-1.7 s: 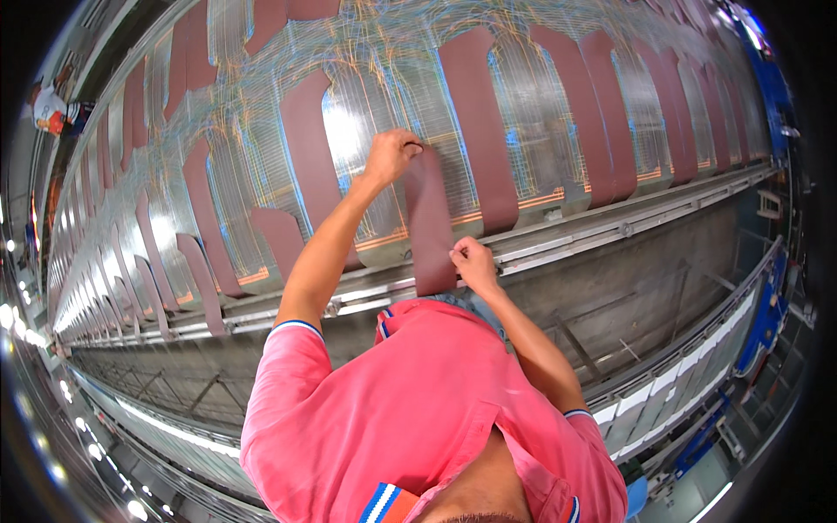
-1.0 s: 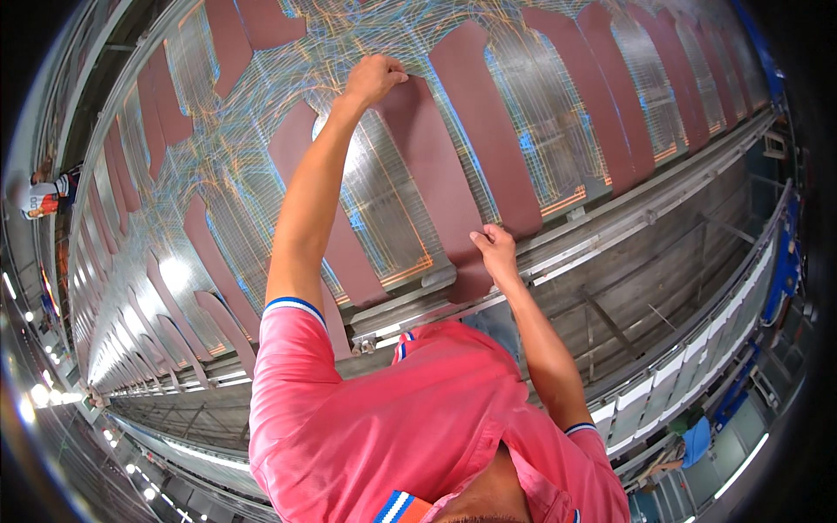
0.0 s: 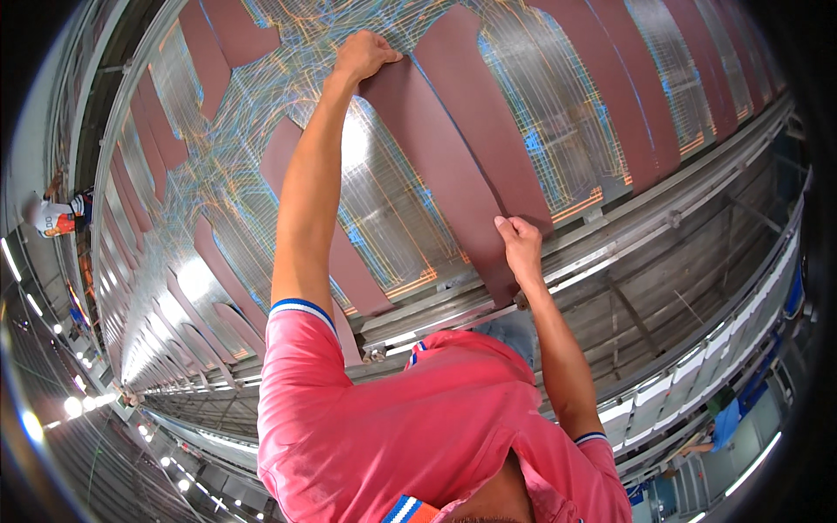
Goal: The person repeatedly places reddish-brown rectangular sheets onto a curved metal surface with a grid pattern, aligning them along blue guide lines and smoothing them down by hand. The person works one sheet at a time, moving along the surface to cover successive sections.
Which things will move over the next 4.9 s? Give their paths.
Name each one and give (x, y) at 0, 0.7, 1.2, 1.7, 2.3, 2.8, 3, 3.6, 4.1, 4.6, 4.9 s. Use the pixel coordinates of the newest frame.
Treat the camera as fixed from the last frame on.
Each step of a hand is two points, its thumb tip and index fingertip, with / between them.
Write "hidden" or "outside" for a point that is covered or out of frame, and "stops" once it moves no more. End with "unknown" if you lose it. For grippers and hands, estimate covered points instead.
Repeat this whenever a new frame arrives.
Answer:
reddish-brown long sheet: (442, 163) (436, 163) (434, 165) (430, 168) (433, 170) (436, 186) (447, 187) (450, 188) (449, 182) stops
left hand: (399, 56)/(386, 58) (400, 58)/(389, 57) (398, 53)/(387, 56) (396, 52)/(385, 56) (394, 50)/(385, 55) (391, 51)/(381, 46) (394, 56)/(380, 51) (398, 53)/(382, 47) stops
right hand: (500, 217)/(504, 228) (495, 219)/(504, 233) (493, 217)/(498, 229) (490, 218)/(498, 229) (501, 242)/(503, 248) (484, 252)/(491, 260) (490, 249)/(495, 259) stops

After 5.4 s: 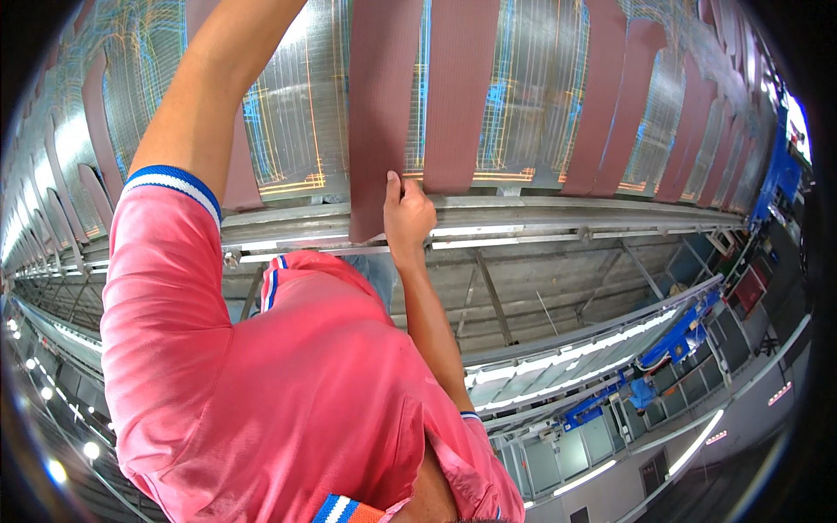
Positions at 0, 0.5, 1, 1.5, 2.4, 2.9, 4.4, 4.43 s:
reddish-brown long sheet: (462, 72) (462, 72) (459, 67) (453, 78) (505, 101) (476, 92) (452, 99) (453, 103)
left hand: outside (394, 29)/outside (362, 208)/(355, 197) (442, 153)/(436, 154) (525, 186)/(526, 170) (478, 210)/(480, 193) (447, 171)/(445, 182) (455, 176)/(452, 184)
right hand: (394, 176)/(401, 194) (454, 178)/(468, 184) (488, 144)/(493, 148) (461, 154)/(470, 144) outside outside (588, 51)/(585, 50) (599, 52)/(597, 50)

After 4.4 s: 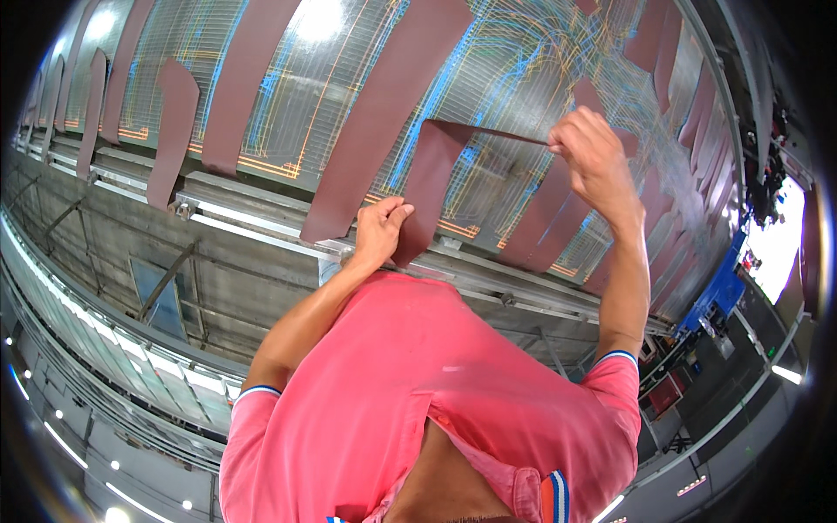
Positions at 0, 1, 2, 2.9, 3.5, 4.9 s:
reddish-brown long sheet: (441, 141) (464, 120) (461, 115) (452, 123) stops
left hand: (410, 211)/(405, 218) (398, 208)/(402, 218) (394, 204)/(396, 216) (392, 199)/(385, 218) (391, 195)/(386, 212) (389, 223)/(384, 222)
right hand: (569, 139)/(569, 137) (488, 19)/(499, 26) (492, 19)/(498, 27) (490, 18)/(502, 24) (490, 17)/(503, 23) (418, 94)/(451, 64)

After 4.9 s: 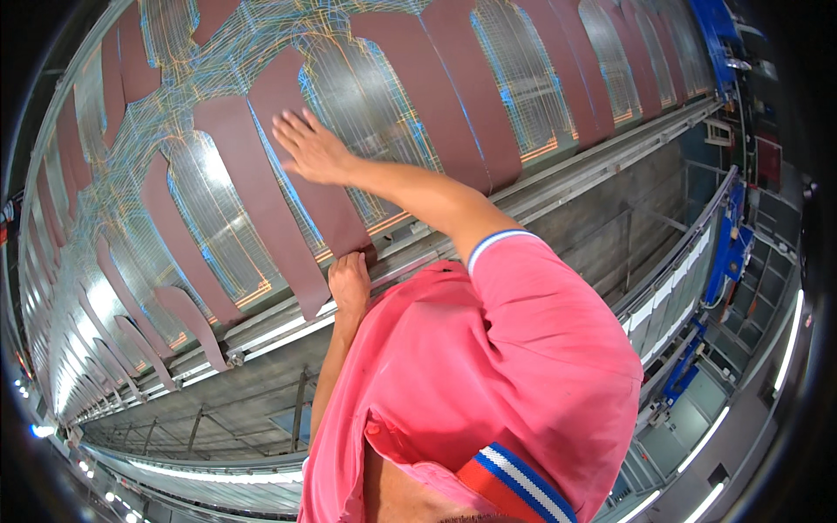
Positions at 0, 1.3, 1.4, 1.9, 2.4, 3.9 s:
left hand: (362, 255)/(360, 258) (326, 281)/(325, 277) (329, 282)/(328, 278) (328, 286)/(327, 282) (332, 286)/(331, 283) (296, 279)/(295, 277)
right hand: (286, 164)/(281, 126) (502, 154)/(526, 155) (501, 155)/(520, 154) (521, 128)/(523, 134) (522, 128)/(525, 137) (508, 178)/(505, 181)

